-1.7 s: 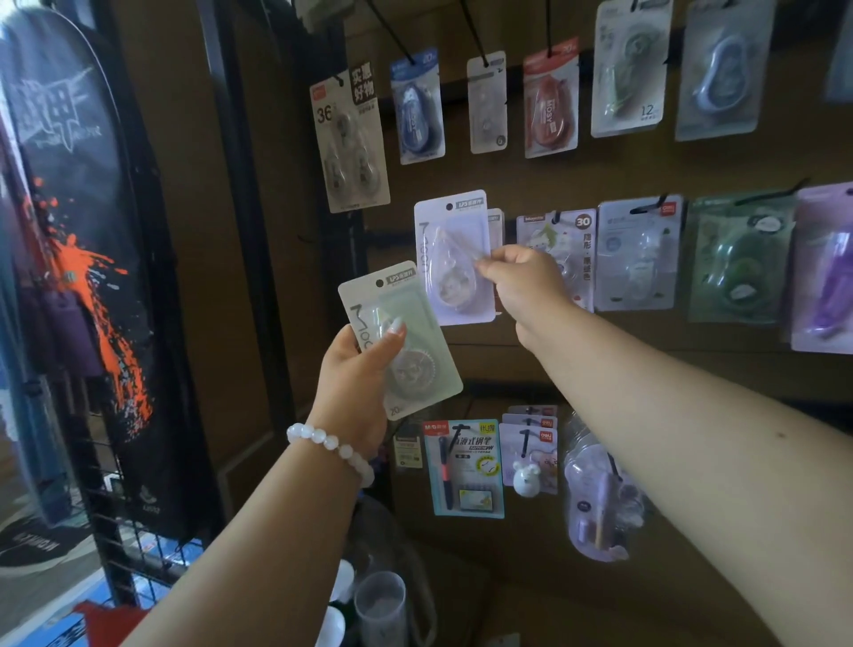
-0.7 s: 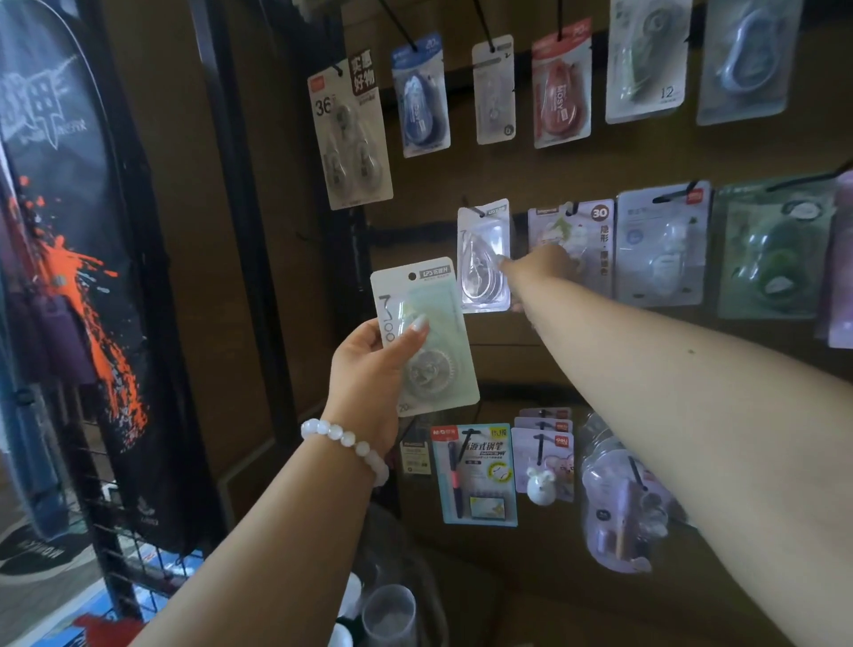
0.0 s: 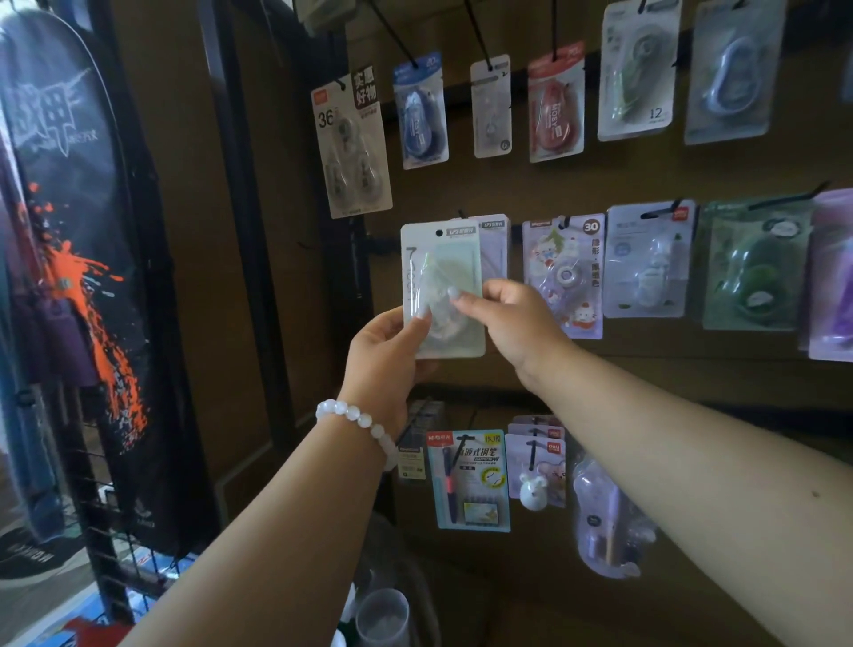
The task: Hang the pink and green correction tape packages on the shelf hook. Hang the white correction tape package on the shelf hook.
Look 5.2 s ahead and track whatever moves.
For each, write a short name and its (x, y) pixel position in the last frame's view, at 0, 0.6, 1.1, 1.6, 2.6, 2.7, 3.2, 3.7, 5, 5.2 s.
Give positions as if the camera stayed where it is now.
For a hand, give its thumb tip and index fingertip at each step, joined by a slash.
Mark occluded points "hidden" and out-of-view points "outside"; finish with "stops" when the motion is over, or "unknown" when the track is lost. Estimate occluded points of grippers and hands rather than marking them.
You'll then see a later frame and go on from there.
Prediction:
green correction tape package: (443, 289) (460, 258) (474, 268) stops
left hand: (427, 309)/(432, 310) (436, 310)/(430, 302) (434, 338)/(433, 338) (440, 375)/(445, 383) outside outside outside outside outside outside
right hand: (451, 288)/(449, 295) (466, 248)/(472, 262) (480, 258)/(500, 270) (485, 302)/(496, 331) outside outside outside outside outside outside

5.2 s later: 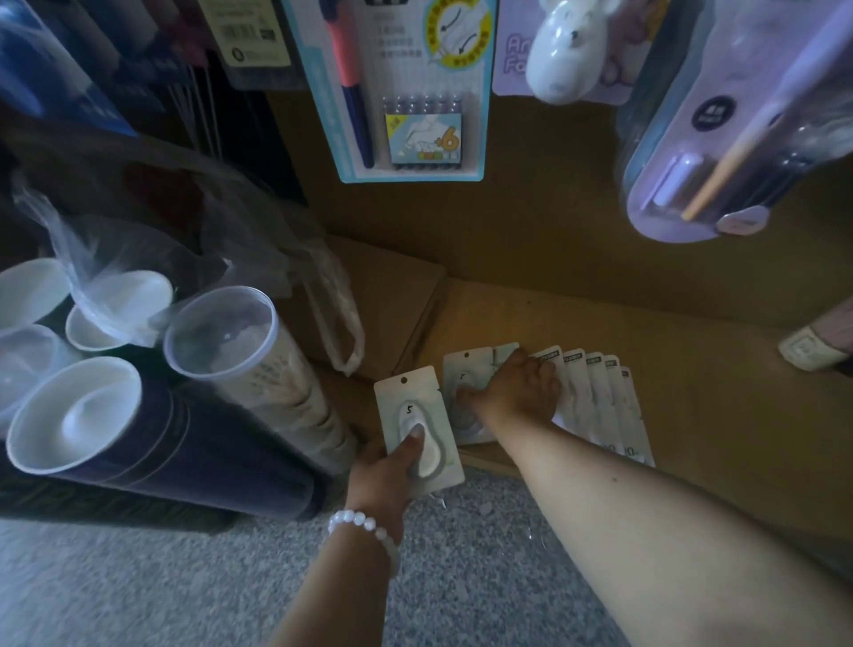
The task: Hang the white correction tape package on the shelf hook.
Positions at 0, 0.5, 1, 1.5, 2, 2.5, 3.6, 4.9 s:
white pastel correction tape package: (418, 432) (416, 438) (436, 414) (435, 339) hidden hidden hidden hidden
white pastel correction tape package: (468, 394) (467, 385) (513, 393) (642, 465) hidden hidden hidden hidden
white package with mint correction tape: (504, 360) (493, 354) (552, 424) (556, 436) (574, 489) hidden hidden hidden
left hand: (422, 429)/(418, 427) (421, 433)/(415, 432) (446, 409)/(446, 403) (579, 411)/(535, 367) unknown
right hand: (455, 385)/(517, 358) (460, 380)/(494, 356) (492, 386)/(506, 364) (537, 359)/(528, 306) (604, 253)/(574, 280) unknown

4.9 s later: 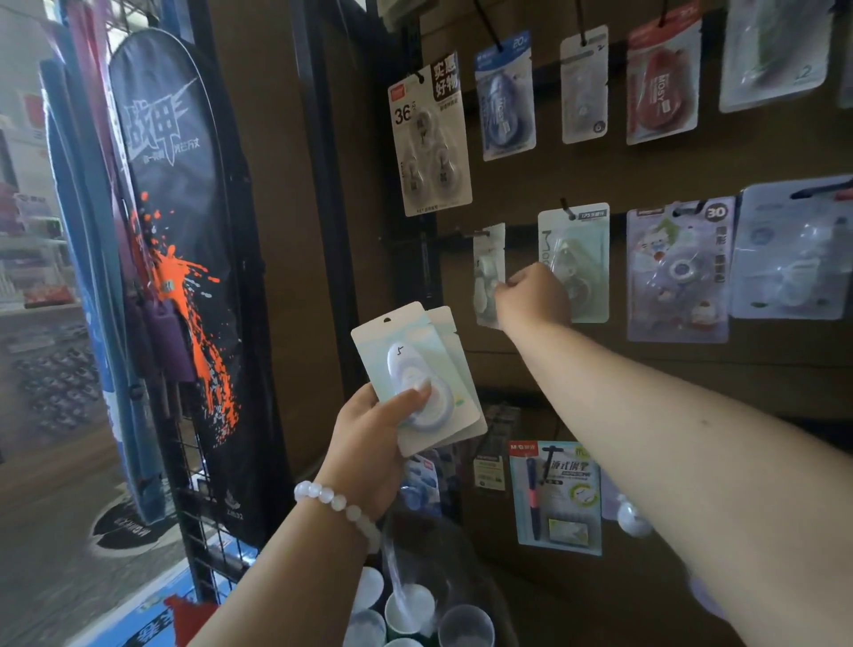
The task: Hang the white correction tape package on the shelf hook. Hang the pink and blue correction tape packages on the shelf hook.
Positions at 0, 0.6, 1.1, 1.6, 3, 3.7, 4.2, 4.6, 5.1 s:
white pastel correction tape package: (457, 374) (476, 310) (469, 285) (490, 277) hidden hidden hidden hidden hidden
white pastel correction tape package: (414, 379) (404, 350) (422, 355) (434, 355) (473, 284) (488, 281) stops
white package with mint correction tape: (489, 276) (504, 239) (504, 239) hidden hidden hidden hidden hidden hidden
left hand: (431, 386)/(419, 375) (422, 354)/(414, 347) (429, 358)/(419, 353) (429, 353)/(428, 356) (410, 359)/(415, 360) (467, 444)/(465, 445) (601, 637)/(593, 640) outside outside
right hand: (501, 277)/(513, 281) (493, 295)/(491, 310) (485, 267)/(493, 279) (509, 266)/(524, 267) (469, 279)/(491, 287) (516, 355)/(537, 358) (641, 601)/(660, 628) outside outside

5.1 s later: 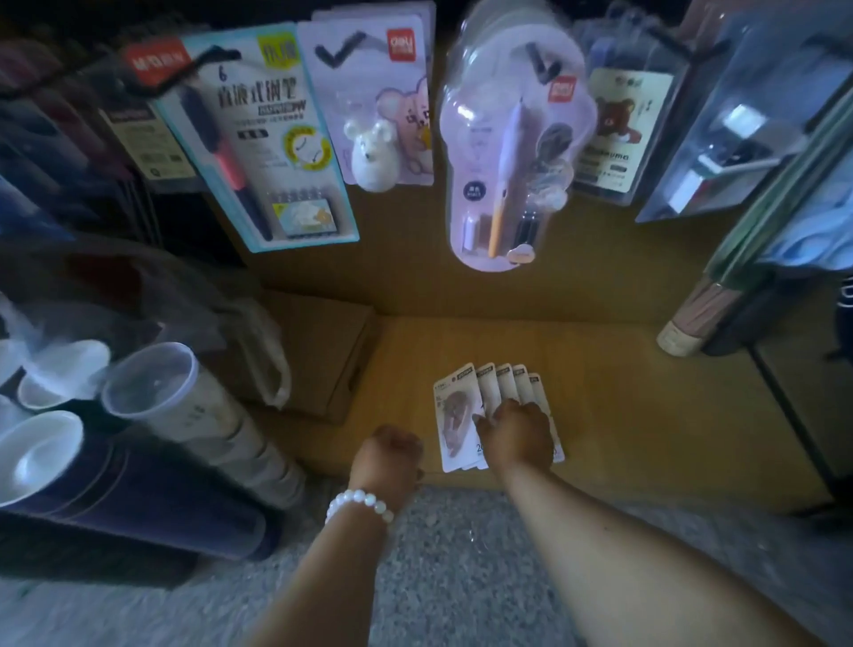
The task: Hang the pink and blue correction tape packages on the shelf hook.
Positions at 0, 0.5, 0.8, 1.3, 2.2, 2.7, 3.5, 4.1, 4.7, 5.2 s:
pink 20m correction tape package: (457, 418) (442, 409) (400, 416) (386, 434) (377, 443) (360, 445) outside hidden hidden hidden
pink 20m correction tape package: (489, 396) (481, 392) (435, 392) (424, 422) (409, 433) (383, 421) outside hidden hidden hidden
blue 20m correction tape package: (508, 384) (508, 384) (508, 384) (487, 417) (464, 425) (442, 388) hidden hidden hidden hidden
left hand: (408, 445)/(420, 448) (406, 455)/(412, 452) (398, 415)/(402, 428) (400, 425)/(393, 427) (390, 436)/(380, 432) (377, 438)/(355, 428) outside unknown
right hand: (479, 411)/(501, 416) (471, 412)/(473, 427) (436, 418)/(444, 436) (502, 408)/(514, 413) (504, 408)/(498, 407) (497, 380)/(496, 377) (133, 303)/(131, 311) unknown

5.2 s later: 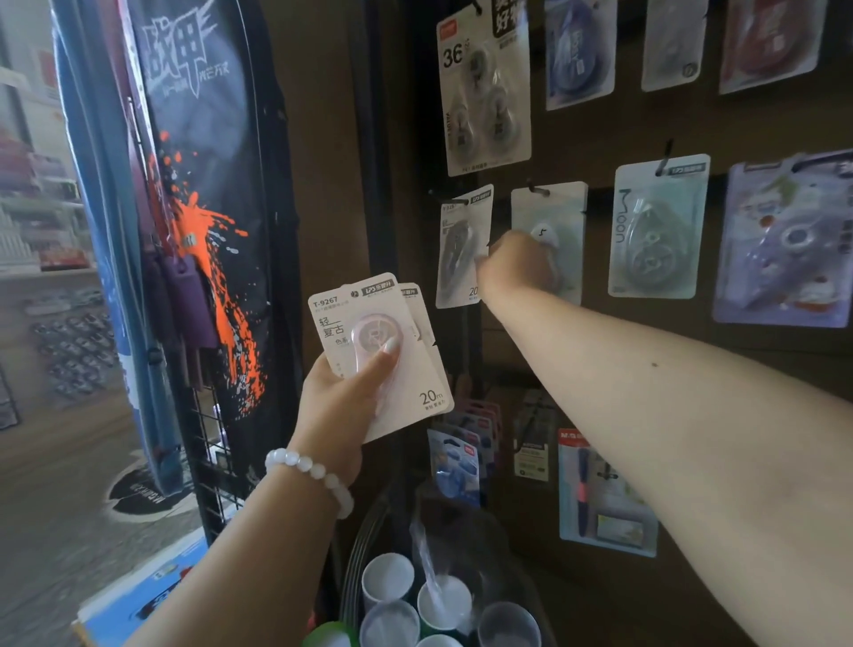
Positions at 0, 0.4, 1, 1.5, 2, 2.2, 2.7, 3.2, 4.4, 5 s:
pink 20m correction tape package: (378, 356) (390, 333) (372, 315) (382, 319) (394, 333) (408, 328) (423, 273) (438, 250) (464, 252) (462, 263)
pink 20m correction tape package: (424, 340) (449, 321) (446, 233) (441, 247) (458, 247) (482, 222) (482, 222) (482, 222) (482, 222) hidden
blue 20m correction tape package: (464, 248) (493, 209) (493, 209) (493, 209) hidden hidden hidden hidden hidden hidden
left hand: (397, 343)/(386, 337) (408, 318)/(400, 318) (388, 300)/(384, 303) (392, 304)/(391, 304) (392, 327)/(393, 323) (407, 321)/(406, 326) (401, 289)/(405, 295) (391, 306)/(389, 306) (399, 333)/(402, 329) (446, 370)/(451, 375)
right hand: (491, 254)/(502, 254) (448, 286)/(448, 316) (469, 243)/(470, 260) (477, 252)/(472, 266) (500, 247)/(503, 247) (477, 242)/(494, 252) (444, 250)/(449, 278) (461, 236)/(463, 248) (501, 262)/(503, 267) (501, 291)/(507, 309)

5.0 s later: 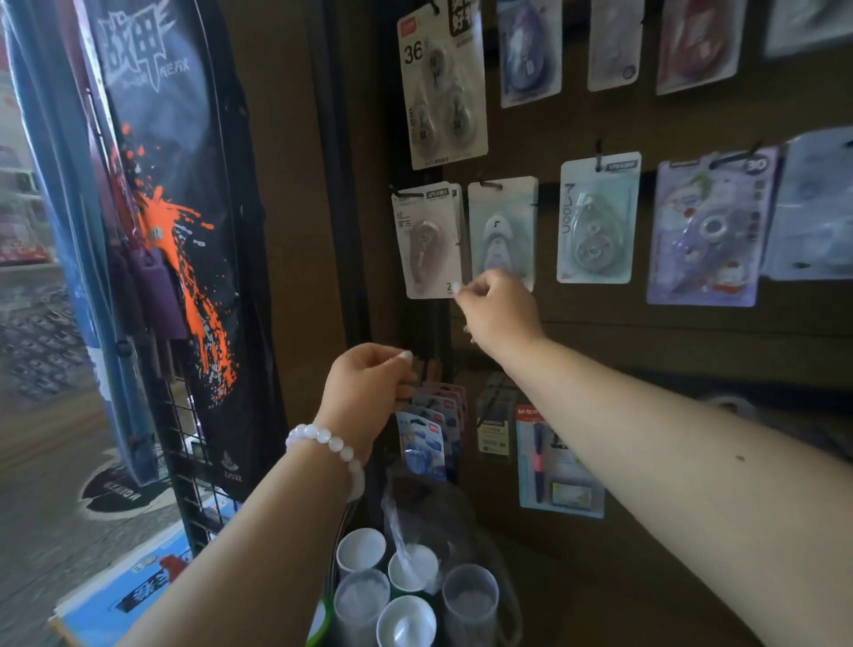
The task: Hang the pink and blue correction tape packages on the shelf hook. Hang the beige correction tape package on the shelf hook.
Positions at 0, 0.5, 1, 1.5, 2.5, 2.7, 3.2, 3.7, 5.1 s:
beige 20m correction tape package: hidden outside outside outside outside outside outside outside (565, 582)
beige 20m correction tape package: hidden hidden hidden hidden outside outside outside outside (631, 607)
left hand: (406, 352)/(411, 357) (492, 528)/(497, 540) (569, 634)/(572, 646) outside outside outside outside outside (584, 619)/(573, 588)
right hand: (456, 279)/(463, 295) (524, 460)/(538, 482) (612, 588)/(630, 613) outside outside outside outside outside (624, 584)/(613, 598)

